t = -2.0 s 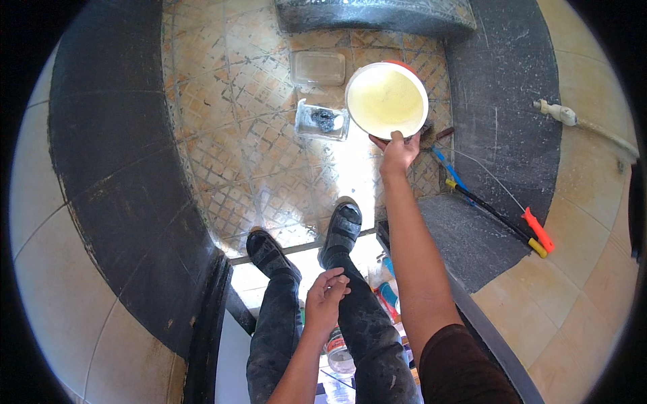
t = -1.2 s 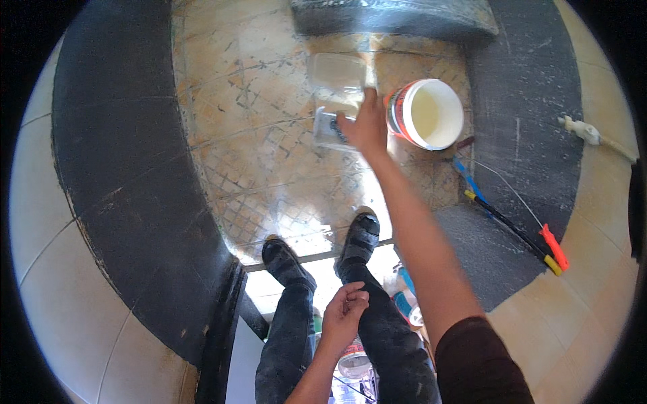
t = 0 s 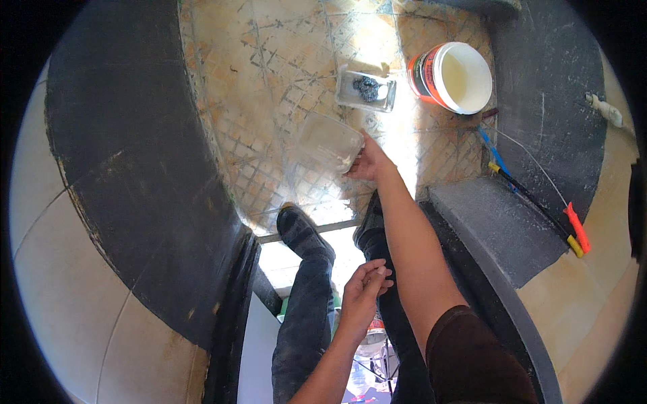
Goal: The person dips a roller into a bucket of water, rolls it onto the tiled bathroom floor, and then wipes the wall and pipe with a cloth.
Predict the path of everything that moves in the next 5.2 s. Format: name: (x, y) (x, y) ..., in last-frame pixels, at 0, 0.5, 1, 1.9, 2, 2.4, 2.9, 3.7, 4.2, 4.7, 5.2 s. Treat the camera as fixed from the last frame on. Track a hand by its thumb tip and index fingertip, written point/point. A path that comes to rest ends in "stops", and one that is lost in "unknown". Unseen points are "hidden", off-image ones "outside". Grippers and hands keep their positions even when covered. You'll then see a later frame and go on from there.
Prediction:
orange and white bucket: (452, 78) (452, 78) (452, 78) (452, 78) (452, 78) (452, 78) (455, 81) (409, 109) (399, 120) (426, 99) (447, 66)
clear plastic container: (328, 143) (344, 146) stops
paint-stained plastic container: (366, 91) (362, 93) (372, 119) (419, 136) (427, 145) (466, 158) stops
steel wool scourer: (367, 88) (362, 90) (354, 108) (340, 143) stops
small white lump: (382, 93) (378, 96) (371, 116) (357, 155) stops
left hand: (382, 269)/(383, 263) (374, 268)/(381, 263) (371, 266)/(378, 261) (361, 268)/(368, 260) (359, 267)/(367, 260) (367, 265)/(374, 260) (368, 266)/(375, 261) (365, 273)/(372, 268) (360, 275)/(367, 269) (363, 273)/(370, 268) (366, 275)/(371, 270)
right hand: (361, 129)/(342, 148) (383, 102)/(391, 102) (392, 150)/(397, 143) (426, 159)/(419, 160) (428, 164)/(421, 164) (459, 148)/(444, 152) (451, 107)/(446, 101) (416, 158)/(444, 134) (408, 164)/(435, 138) (428, 131)/(434, 118) (414, 109)/(414, 110)

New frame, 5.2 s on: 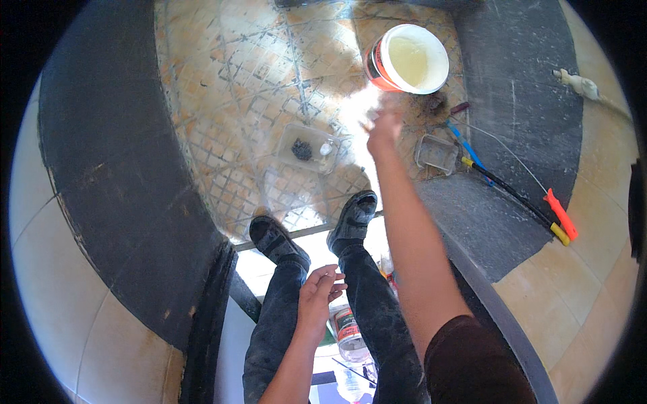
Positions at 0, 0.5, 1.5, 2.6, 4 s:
clear plastic container: (308, 148) (348, 139) (430, 121) stops
steel wool scourer: (301, 149) (332, 133) (434, 106) stops
small white lump: (326, 148) (342, 144) (427, 127) stops
paint roller with orange handle: (525, 165) (525, 165) (532, 171) (329, 283) (283, 212)
left hand: (333, 272)/(340, 268) (330, 272)/(336, 267) (329, 269)/(335, 264) (286, 323)/(283, 316) (285, 354)/(282, 346)
right hand: (384, 106)/(385, 108) (361, 158)/(361, 159) (542, 189)/(547, 190) (358, 355)/(376, 342) (304, 284)/(317, 265)

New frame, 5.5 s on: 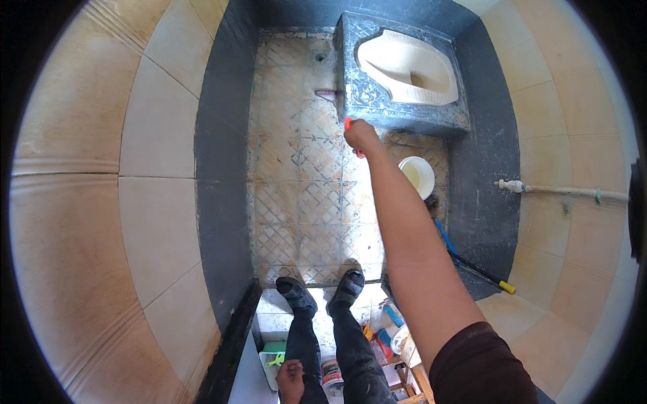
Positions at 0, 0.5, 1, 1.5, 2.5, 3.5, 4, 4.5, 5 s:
paint roller with orange handle: (341, 112) (317, 300) (329, 122) (338, 248) (339, 250) (321, 254) (336, 119) (339, 215) (365, 228)
left hand: (301, 364)/(299, 363) (290, 359)/(291, 359) (290, 357)/(290, 358) (290, 359)/(290, 359) (299, 354)/(298, 354) (299, 352)/(292, 350) (298, 351)/(291, 350) (305, 348)/(298, 348) (302, 359)/(299, 361)
right hand: (352, 142)/(352, 142) (325, 350)/(330, 333) (326, 154)/(330, 150) (342, 302)/(346, 285) (338, 300)/(344, 280) (319, 309)/(327, 292) (322, 154)/(328, 147) (339, 275)/(347, 253) (381, 274)/(379, 254)

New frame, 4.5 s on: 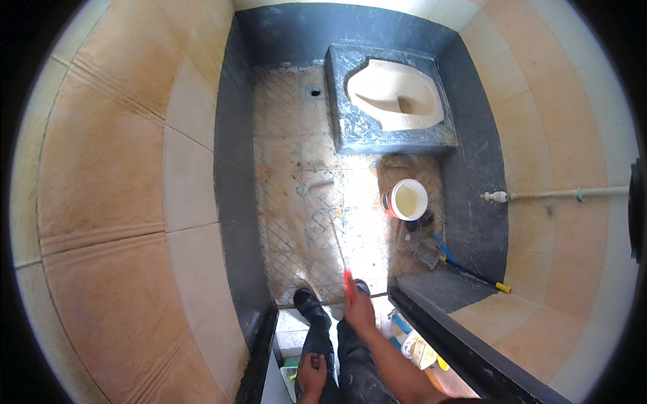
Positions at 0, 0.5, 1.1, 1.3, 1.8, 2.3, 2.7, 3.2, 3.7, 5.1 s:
paint roller with orange handle: (339, 242) (363, 250) (314, 226) (317, 313) (297, 150) (333, 246) (322, 137) (322, 263) (278, 136) (351, 254)
right hand: (344, 293)/(349, 274) (381, 288)/(378, 271) (319, 283)/(323, 259) (324, 357)/(328, 336) (288, 171)/(292, 169) (353, 280)/(353, 266) (317, 165)/(321, 161) (336, 302)/(338, 286) (278, 161)/(283, 161) (361, 298)/(365, 280)

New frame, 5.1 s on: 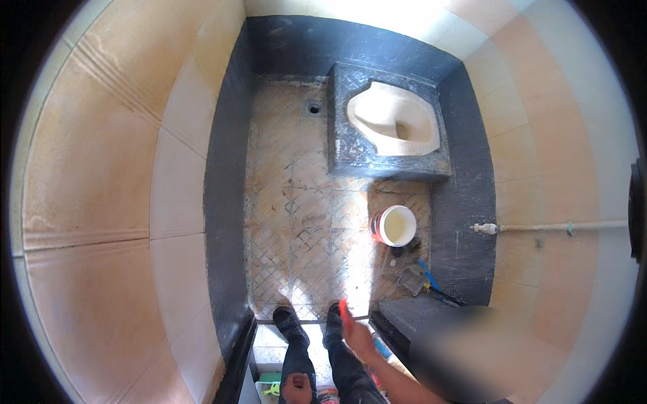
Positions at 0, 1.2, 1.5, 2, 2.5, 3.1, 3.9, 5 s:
paint roller with orange handle: (336, 276) (317, 278) (321, 150) (303, 280) (314, 146) (306, 239) (320, 272) (301, 194)
right hand: (343, 321)/(348, 303) (320, 318)/(326, 300) (324, 173)/(327, 171) (310, 332)/(316, 312) (308, 160)/(312, 168) (310, 283)/(315, 268) (326, 313)/(330, 298) (293, 229)/(302, 210)

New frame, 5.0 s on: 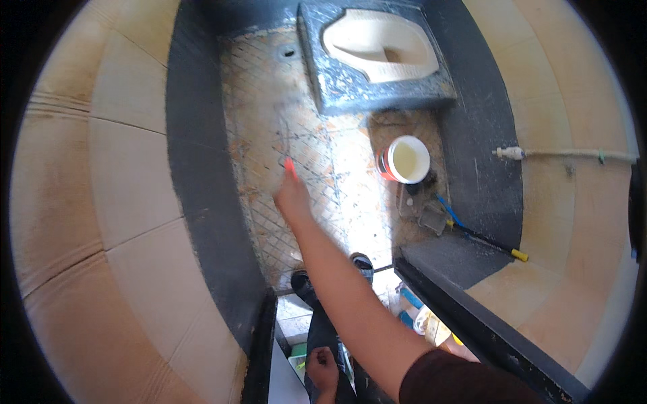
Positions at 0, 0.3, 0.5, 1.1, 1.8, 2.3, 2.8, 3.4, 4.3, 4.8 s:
paint roller with orange handle: (286, 144) (319, 85) (332, 194) (291, 127) (257, 264) (294, 103) (310, 152) (377, 260) (357, 270) (305, 117)
left hand: (327, 350)/(326, 351) (327, 351)/(326, 352) (317, 351)/(317, 353) (312, 346)/(310, 349) (319, 369)/(310, 366) (333, 371)/(318, 370) (329, 366)/(316, 365) (329, 365)/(315, 362) (336, 361)/(320, 359) (339, 360)/(319, 358)
right hand: (285, 187)/(292, 162) (324, 103)/(335, 114) (358, 251)/(355, 230) (292, 167)/(296, 157) (262, 309)/(269, 287) (312, 131)/(319, 125) (313, 199)/(316, 173) (396, 308)/(397, 287) (375, 321)/(375, 302) (309, 158)/(311, 150)

